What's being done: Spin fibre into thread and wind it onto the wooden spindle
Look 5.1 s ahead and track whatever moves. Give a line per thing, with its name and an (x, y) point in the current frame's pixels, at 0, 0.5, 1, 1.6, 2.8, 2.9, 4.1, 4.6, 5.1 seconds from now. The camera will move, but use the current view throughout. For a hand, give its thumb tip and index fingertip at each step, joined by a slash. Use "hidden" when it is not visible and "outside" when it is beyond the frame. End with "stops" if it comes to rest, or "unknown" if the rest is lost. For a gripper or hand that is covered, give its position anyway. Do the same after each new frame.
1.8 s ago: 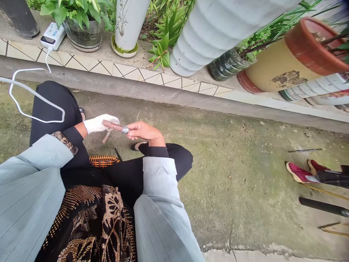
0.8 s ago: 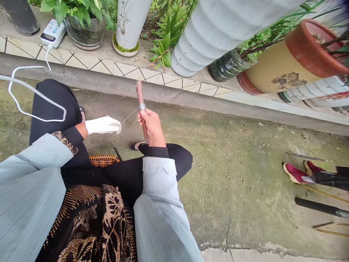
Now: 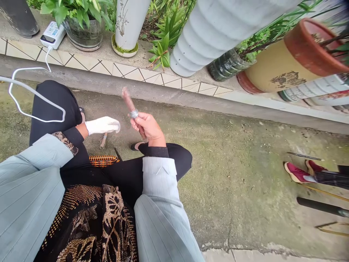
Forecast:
wooden spindle stick wound with grey thread: (135, 116) (124, 139) (138, 115) (128, 127) (127, 138) (126, 138) (147, 112) (127, 137) (141, 115)
left hand: (120, 129)/(118, 133) (116, 126)/(115, 128) (120, 130)/(117, 135) (119, 129)/(117, 131) (117, 122)/(116, 126) (116, 121)/(115, 124) (120, 130)/(118, 135) (114, 120)/(112, 123) (118, 131)/(117, 135)
right hand: (134, 118)/(132, 122) (126, 143)/(128, 144) (132, 115)/(133, 120) (127, 129)/(129, 133) (126, 141)/(131, 142) (125, 143)/(129, 144) (144, 107)/(141, 112) (126, 141)/(132, 142) (138, 113)/(138, 119)

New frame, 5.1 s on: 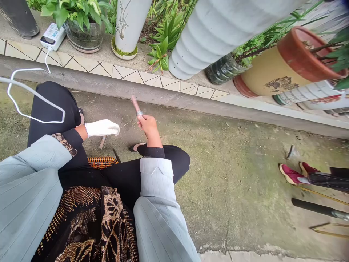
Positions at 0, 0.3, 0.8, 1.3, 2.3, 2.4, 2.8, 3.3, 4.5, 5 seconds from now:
wooden spindle stick wound with grey thread: (140, 116) (129, 138) (145, 113) (127, 128) (124, 136) (125, 132) (135, 119) (128, 126) (136, 120) (123, 143)
left hand: (117, 133)/(116, 136) (115, 127)/(113, 129) (118, 131)/(116, 135) (114, 121)/(114, 124) (112, 115)/(114, 114) (113, 116)/(115, 117) (118, 128)/(121, 126) (117, 121)/(118, 124) (120, 138)/(119, 142) (115, 122)/(115, 126)
right hand: (137, 115)/(137, 121) (127, 141)/(133, 142) (142, 110)/(140, 116) (126, 131)/(127, 135) (123, 140)/(125, 142) (125, 134)/(127, 137) (132, 120)/(133, 125) (126, 131)/(128, 133) (134, 122)/(136, 126) (122, 147)/(125, 148)

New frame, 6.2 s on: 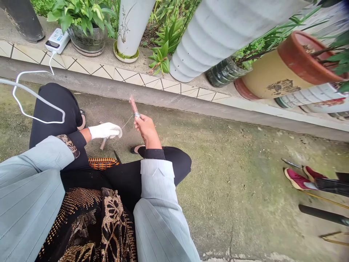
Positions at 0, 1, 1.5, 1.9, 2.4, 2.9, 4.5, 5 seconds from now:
wooden spindle stick wound with grey thread: (137, 118) (135, 122) (126, 145) (136, 121) (122, 140) (137, 119) (121, 145) (134, 130)
short bent wooden stick: (105, 140) (105, 140) (105, 140) (105, 140) (105, 140) (105, 140) (105, 121) (111, 138)
left hand: (120, 133)/(120, 137) (118, 136)/(117, 140) (118, 131)/(116, 134) (119, 138)/(118, 141) (114, 130)/(114, 134) (117, 134)/(117, 137) (119, 138)/(114, 140) (119, 138)/(117, 142)
right hand: (135, 116)/(133, 118) (132, 124)/(133, 125) (124, 148)/(124, 148) (132, 120)/(132, 123) (123, 145)/(119, 143) (135, 113)/(134, 117) (122, 149)/(123, 149) (131, 131)/(132, 133)

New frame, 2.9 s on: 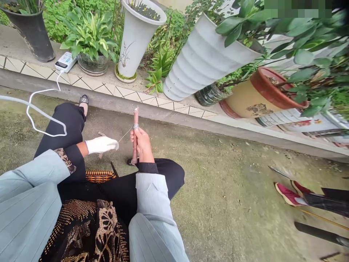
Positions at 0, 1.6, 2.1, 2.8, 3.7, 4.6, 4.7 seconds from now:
wooden spindle stick wound with grey thread: (135, 134) (120, 158) (132, 142) (135, 134) (138, 135) (137, 134) (132, 138)
short bent wooden stick: (103, 135) (105, 135) (110, 151) (104, 153) (104, 152) (103, 137) (104, 145)
right hand: (133, 128)/(133, 131) (120, 162)/(121, 162) (129, 144)/(130, 145) (131, 133)/(132, 136) (134, 130)/(135, 134) (131, 131)/(131, 134) (128, 139)/(129, 141)

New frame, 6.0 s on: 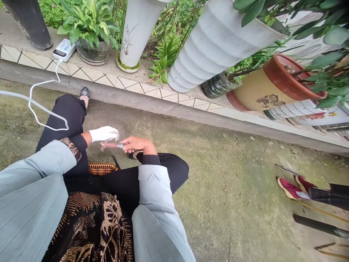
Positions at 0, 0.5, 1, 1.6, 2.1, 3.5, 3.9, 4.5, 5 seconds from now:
wooden spindle stick wound with grey thread: (123, 146) (138, 129) (135, 128) (127, 143) (141, 126) (126, 150) (139, 126) (125, 146) (133, 146)
short bent wooden stick: (104, 146) (102, 145) (101, 144) (103, 145) (105, 129) (109, 141) (119, 148) (106, 140) (111, 143)
left hand: (118, 137)/(116, 140) (120, 141)/(119, 145) (119, 132)/(117, 137) (118, 142)/(114, 145) (120, 139)/(117, 144) (118, 133)/(116, 137) (120, 143)/(118, 148) (117, 133)/(114, 137) unknown
right hand: (123, 151)/(120, 150) (136, 131)/(135, 132) (131, 132)/(131, 133) (125, 147)/(128, 148) (137, 123)/(136, 129) (124, 155)/(125, 154) (137, 126)/(137, 130) (124, 151)/(125, 152) (129, 151)/(130, 152)

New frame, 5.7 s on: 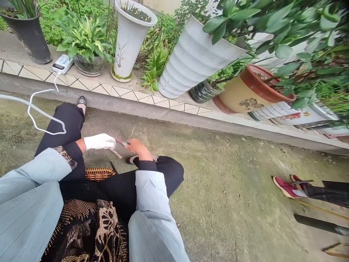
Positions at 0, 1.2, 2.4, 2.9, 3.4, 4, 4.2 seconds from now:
wooden spindle stick wound with grey thread: (128, 145) (131, 134) (135, 131) (122, 155) (127, 135) (132, 131) (130, 131)
left hand: (115, 147)/(112, 150) (116, 141)/(114, 145) (116, 142)/(115, 147) (114, 148)/(111, 151) (118, 142)/(122, 141) (118, 139)/(123, 139) (116, 141)/(118, 143)
right hand: (125, 148)/(126, 150) (128, 135)/(128, 138) (131, 133)/(130, 136) (122, 158)/(123, 159) (126, 138)/(123, 136) (124, 128)/(125, 127) (122, 129)/(124, 128)

